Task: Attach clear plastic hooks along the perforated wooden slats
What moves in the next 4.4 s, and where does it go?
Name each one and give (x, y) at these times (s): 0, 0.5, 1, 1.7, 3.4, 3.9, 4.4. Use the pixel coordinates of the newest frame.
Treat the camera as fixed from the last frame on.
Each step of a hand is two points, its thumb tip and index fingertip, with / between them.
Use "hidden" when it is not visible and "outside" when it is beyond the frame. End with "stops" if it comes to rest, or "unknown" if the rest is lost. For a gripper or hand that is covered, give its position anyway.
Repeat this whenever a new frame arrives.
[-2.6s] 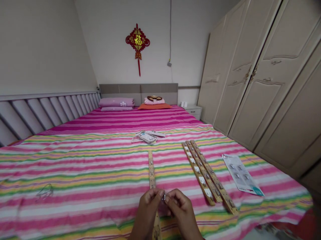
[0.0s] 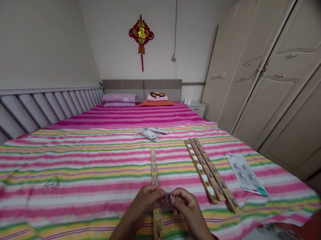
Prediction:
clear plastic adhesive hook: (168, 199) (168, 203) (168, 200) (168, 199) hidden (155, 170) (157, 165)
left hand: (168, 190)/(166, 197) (167, 196)/(164, 202) (167, 191)/(164, 193) (161, 193)/(163, 195) unknown
right hand: (170, 197)/(170, 198) (170, 202)/(172, 199) (169, 199)/(167, 195) (169, 196)/(168, 194) (164, 177)/(162, 178) (156, 175)/(157, 175) (162, 165)/(162, 168)

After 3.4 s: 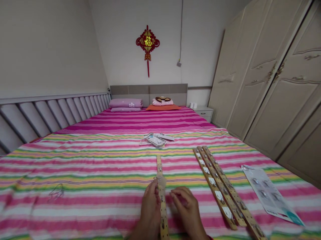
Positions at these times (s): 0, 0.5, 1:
right hand: (173, 193)/(171, 194) (165, 191)/(166, 190) (171, 180)/(171, 182)

